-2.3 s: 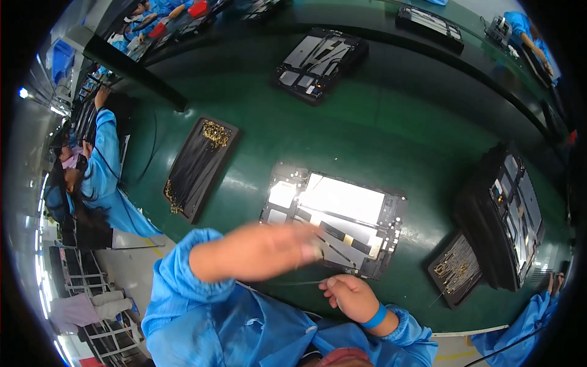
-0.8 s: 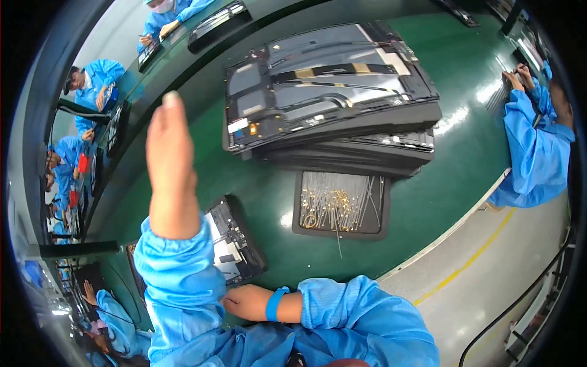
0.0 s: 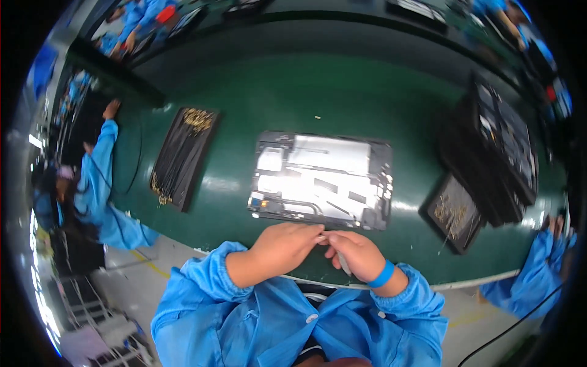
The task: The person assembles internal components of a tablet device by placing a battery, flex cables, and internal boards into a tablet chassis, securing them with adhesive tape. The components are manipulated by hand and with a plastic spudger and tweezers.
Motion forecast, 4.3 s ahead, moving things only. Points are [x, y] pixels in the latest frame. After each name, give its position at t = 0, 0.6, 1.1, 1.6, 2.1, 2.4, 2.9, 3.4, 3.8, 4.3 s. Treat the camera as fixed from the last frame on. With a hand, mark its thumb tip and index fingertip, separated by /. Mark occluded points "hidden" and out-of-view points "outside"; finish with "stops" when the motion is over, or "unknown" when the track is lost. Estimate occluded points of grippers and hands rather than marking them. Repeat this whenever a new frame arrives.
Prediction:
open tablet chassis on foam pad: [504, 136] [504, 136] [504, 136] [504, 136] [504, 136] [504, 136] [504, 136] [504, 136] [496, 126] [340, 179]
white-wrapped spudger: [343, 262] [347, 264] [358, 270] [370, 227] [365, 223] [396, 232] [441, 244] hidden hidden hidden
thin grey antenna cable: [325, 235] [327, 237] [298, 231] [278, 222] [280, 219] hidden hidden hidden hidden hidden
left hand: [317, 242]/[319, 227] [313, 244]/[319, 231] [325, 240]/[330, 231] [329, 231]/[336, 220] [332, 230]/[338, 220] [319, 233]/[326, 226] [313, 229]/[321, 216] [466, 106]/[443, 95] [442, 94]/[442, 89] [254, 166]/[254, 172]
right hand: [330, 237]/[318, 240] [337, 239]/[329, 245] [350, 244]/[343, 238] [389, 224]/[391, 206] [379, 220]/[378, 210] [327, 224]/[333, 221] [464, 219]/[456, 212] [548, 196]/[546, 196] [529, 197]/[521, 199] [383, 242]/[386, 235]

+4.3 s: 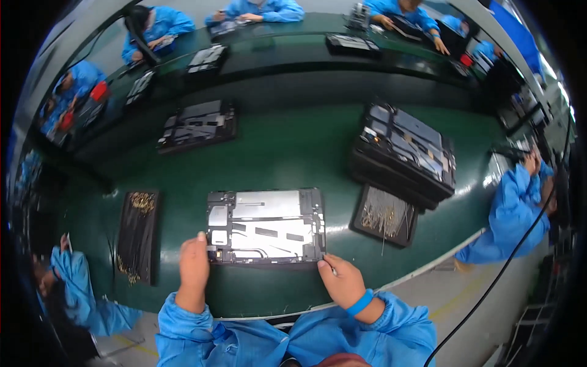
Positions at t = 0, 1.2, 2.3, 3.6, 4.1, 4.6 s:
white-wrapped spudger: hidden hidden [268, 273] hidden [249, 243] [233, 233]
thin black antenna cable: hidden hidden [190, 271] [186, 269] [215, 266] [235, 270]
left hand: [194, 238]/[197, 243] [125, 234]/[124, 234] [235, 266]/[235, 257] [232, 275]/[229, 263] [201, 269]/[205, 266] [231, 271]/[238, 269]
right hand: [321, 264]/[324, 257] [247, 275]/[251, 276] [259, 244]/[256, 245] [234, 239]/[239, 236] [252, 215]/[249, 218] [224, 235]/[230, 228]

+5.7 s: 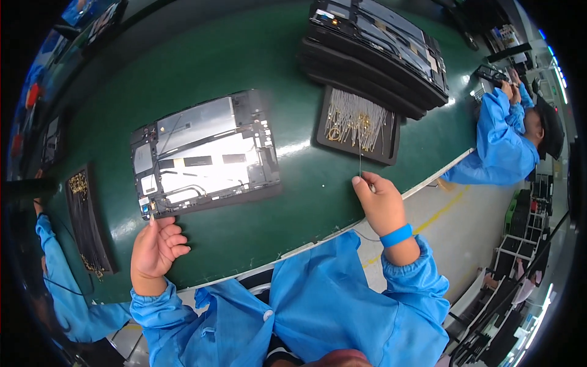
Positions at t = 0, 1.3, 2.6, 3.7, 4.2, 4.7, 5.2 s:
open tablet chassis on foam pad: [381, 39] [381, 39] [381, 39] [369, 31] [197, 162] [215, 165] [208, 166]
white-wrapped spudger: hidden [255, 186] [259, 184] hidden [280, 177] hidden hidden
thin grey antenna cable: [360, 163] [231, 194] hidden hidden hidden hidden hidden
left hand: [151, 220]/[173, 221] [226, 202]/[226, 192] [149, 185]/[142, 174] [271, 16]/[253, 14] [110, 217]/[105, 212] [89, 222]/[88, 225] [83, 229]/[83, 232]
right hand: [359, 180]/[362, 177] [266, 167]/[267, 149] [263, 152]/[259, 144] [442, 87]/[431, 91] [255, 177]/[260, 159] [287, 175]/[297, 157] [285, 169]/[291, 156]

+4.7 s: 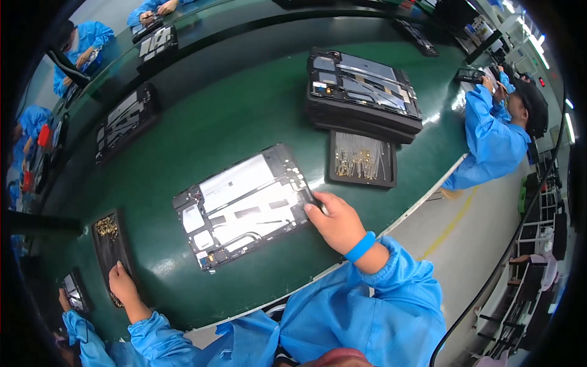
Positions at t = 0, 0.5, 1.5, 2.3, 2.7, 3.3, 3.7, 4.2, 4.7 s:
white-wrapped spudger: hidden hidden hidden hidden hidden [272, 279] [280, 269] [244, 242] [241, 244]
thin black antenna cable: hidden hidden [149, 264] [197, 259] [201, 261] [237, 272] [199, 280] stops
left hand: [119, 263]/[117, 265] [112, 269]/[111, 272] [143, 270]/[137, 268] [176, 283]/[169, 279] [179, 284]/[173, 280] [229, 279]/[221, 270] [237, 265]/[234, 258] stops
right hand: [308, 207]/[314, 192] [307, 202]/[310, 192] [246, 250]/[243, 244] [225, 248]/[227, 221] [234, 247]/[233, 240] [239, 262]/[240, 266] [249, 250]/[250, 248] [248, 229]/[242, 213] [244, 231]/[239, 222]

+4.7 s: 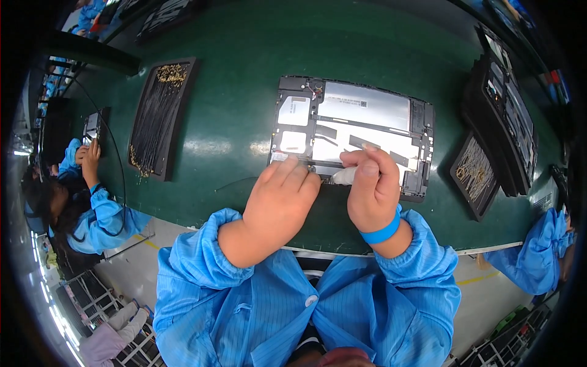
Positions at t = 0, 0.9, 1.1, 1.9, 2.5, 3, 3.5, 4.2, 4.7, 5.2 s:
white-wrapped spudger: [344, 176] [336, 177] [340, 174] [352, 166] [413, 186] [448, 200] [433, 217] [402, 248] [418, 205] [411, 188]
thin black antenna cable: [246, 182] [247, 180] [247, 182] [293, 183] [315, 186] [307, 148] [297, 110] stops
thin grey antenna cable: hidden hidden hidden hidden hidden hidden [471, 173] [316, 206] [308, 187] [304, 190]
left hand: [307, 191]/[314, 177] [307, 188]/[311, 175] [302, 191]/[306, 175] [269, 182]/[271, 175] [301, 191]/[307, 191] [272, 179]/[284, 185] [266, 175]/[288, 185] [366, 246]/[378, 233] [369, 194]/[375, 187] [368, 191]/[372, 185]
right hand: [361, 164]/[357, 150] [342, 164]/[339, 162] [307, 183]/[314, 176] [373, 134]/[364, 128] [321, 146]/[318, 134] [452, 160]/[443, 159] [477, 172]/[472, 183] [380, 251]/[377, 248] [440, 178]/[430, 168] [432, 181]/[432, 165]

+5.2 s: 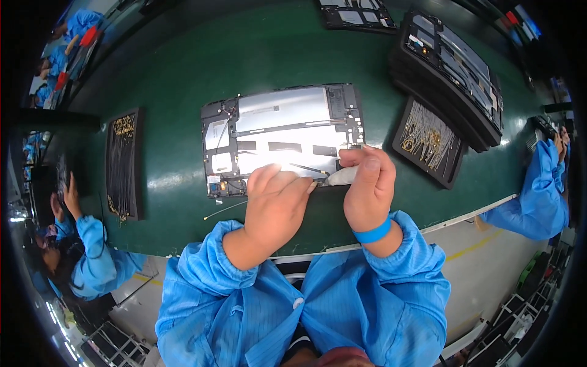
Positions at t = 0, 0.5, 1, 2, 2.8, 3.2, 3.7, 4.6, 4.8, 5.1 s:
open tablet chassis on foam pad: [283, 140] [283, 140] [283, 140] [288, 150] [191, 46] [156, 44] stops
open tablet chassis on foam pad: [355, 13] [355, 13] [355, 13] [355, 13] [355, 13] outside outside [286, 189] [291, 182] [287, 154]
white-wrapped spudger: [343, 176] [338, 177] [353, 192] [376, 218] [322, 230] [326, 237] hidden hidden hidden hidden
left hand: [307, 190]/[309, 182] [305, 190]/[307, 182] [304, 192]/[306, 182] [199, 157]/[203, 154] [153, 66]/[169, 62] [234, 17]/[242, 39] [244, 8]/[249, 15] [224, 167]/[242, 170] [226, 161]/[240, 172] [154, 124]/[155, 125]
right hand: [364, 164]/[363, 147] [356, 162]/[356, 151] [322, 160]/[322, 166] [358, 173]/[352, 178] [309, 189]/[298, 193] [303, 208]/[293, 211] [298, 211]/[285, 219] [257, 274]/[256, 268] [251, 270]/[254, 265] [249, 244]/[262, 256]

